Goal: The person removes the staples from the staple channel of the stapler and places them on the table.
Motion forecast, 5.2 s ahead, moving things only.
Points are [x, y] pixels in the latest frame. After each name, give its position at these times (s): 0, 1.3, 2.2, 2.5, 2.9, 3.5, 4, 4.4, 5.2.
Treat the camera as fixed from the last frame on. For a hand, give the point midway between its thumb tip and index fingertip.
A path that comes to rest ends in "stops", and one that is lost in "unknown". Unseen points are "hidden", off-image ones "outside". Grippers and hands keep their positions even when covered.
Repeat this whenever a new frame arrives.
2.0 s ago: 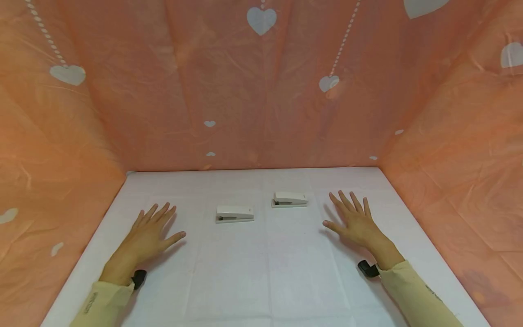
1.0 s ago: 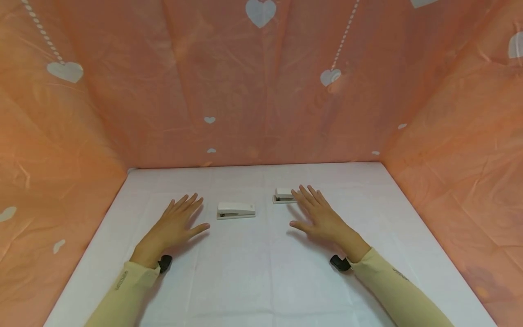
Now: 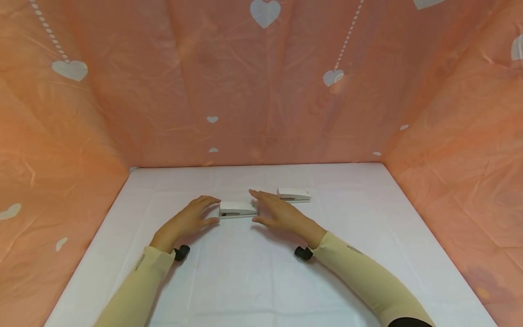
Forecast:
right hand: [248, 207] [226, 210] [234, 200] [241, 197] [252, 196] [268, 202] [273, 207] [271, 204] [240, 207]

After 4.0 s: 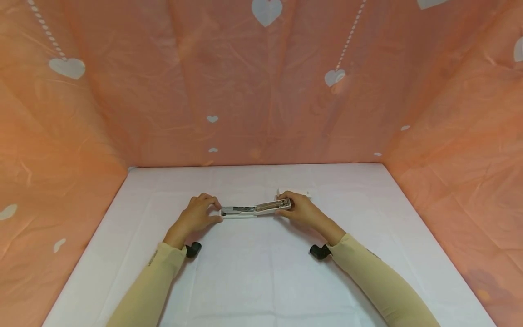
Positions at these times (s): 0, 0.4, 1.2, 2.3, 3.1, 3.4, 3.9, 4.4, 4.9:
white stapler: [247, 211] [246, 211] [240, 211] [239, 211] stops
right hand: [273, 208] [271, 205] [240, 207] [230, 214] [230, 211] stops

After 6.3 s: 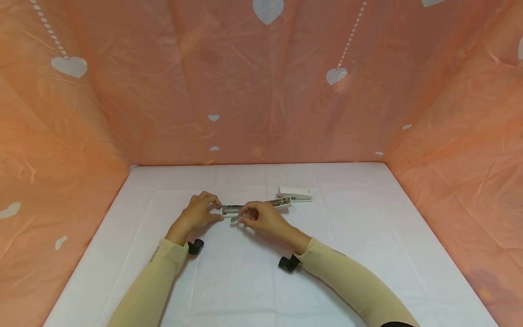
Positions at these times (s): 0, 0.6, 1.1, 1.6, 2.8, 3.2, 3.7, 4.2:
white stapler: [239, 209] [243, 209] [242, 208] [245, 209] [261, 211] stops
left hand: [219, 214] [219, 214] [219, 214] [219, 214] [220, 212] [228, 199] [249, 193] [262, 190]
right hand: [236, 218] [235, 225] [237, 227] [239, 228] [264, 199] [282, 187] stops

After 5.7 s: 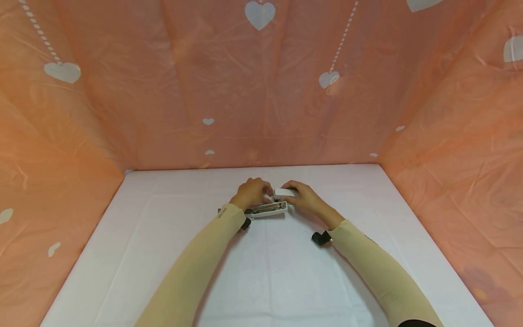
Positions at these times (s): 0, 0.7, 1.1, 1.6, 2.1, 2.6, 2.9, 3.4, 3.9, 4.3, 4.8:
white stapler: [286, 193] [286, 193] [288, 192] [293, 192] [295, 195] [296, 196] stops
right hand: [278, 195] [279, 195] [280, 191] [287, 186] [294, 185] [301, 183] [309, 184] [320, 187] [323, 194] [328, 189] [325, 180]

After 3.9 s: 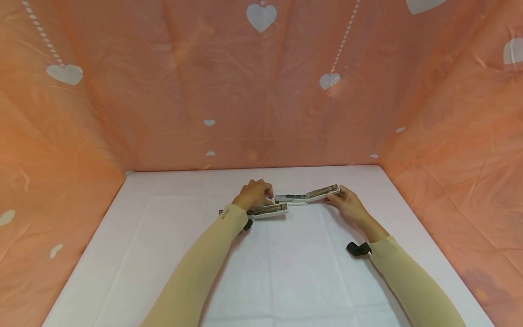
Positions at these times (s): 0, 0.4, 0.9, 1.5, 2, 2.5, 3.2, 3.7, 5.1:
right hand: [324, 195] [329, 190] [326, 181] [299, 193] [287, 198] [284, 200] [283, 197] [281, 193] [292, 195]

